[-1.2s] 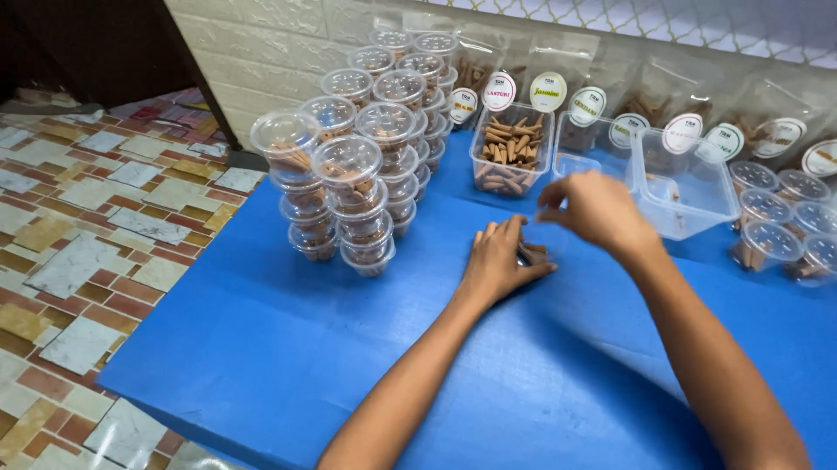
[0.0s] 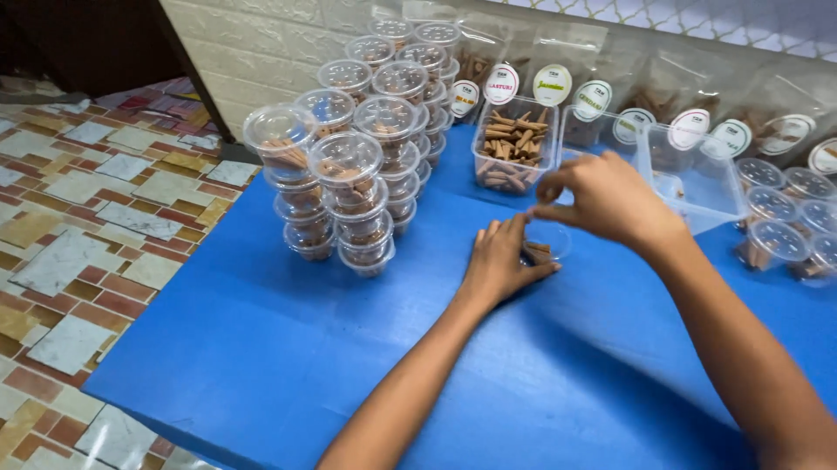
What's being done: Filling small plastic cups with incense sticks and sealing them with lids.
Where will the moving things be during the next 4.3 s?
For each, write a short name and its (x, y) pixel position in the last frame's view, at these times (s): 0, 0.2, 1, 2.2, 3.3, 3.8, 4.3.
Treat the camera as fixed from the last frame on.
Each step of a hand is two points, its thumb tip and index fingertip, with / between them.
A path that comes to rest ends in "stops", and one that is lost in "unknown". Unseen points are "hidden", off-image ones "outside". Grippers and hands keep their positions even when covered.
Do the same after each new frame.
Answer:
small brown incense cone: (530, 213) (541, 248) (534, 245) hidden hidden hidden hidden
small brown incense cone: hidden hidden hidden hidden (551, 228) (536, 242) (536, 242)
right hand: (533, 214)/(544, 201) (556, 249)/(542, 220) (551, 251)/(539, 233) (499, 155)/(506, 149) (562, 237)/(566, 226) (551, 244)/(551, 237) (549, 242)/(543, 238)

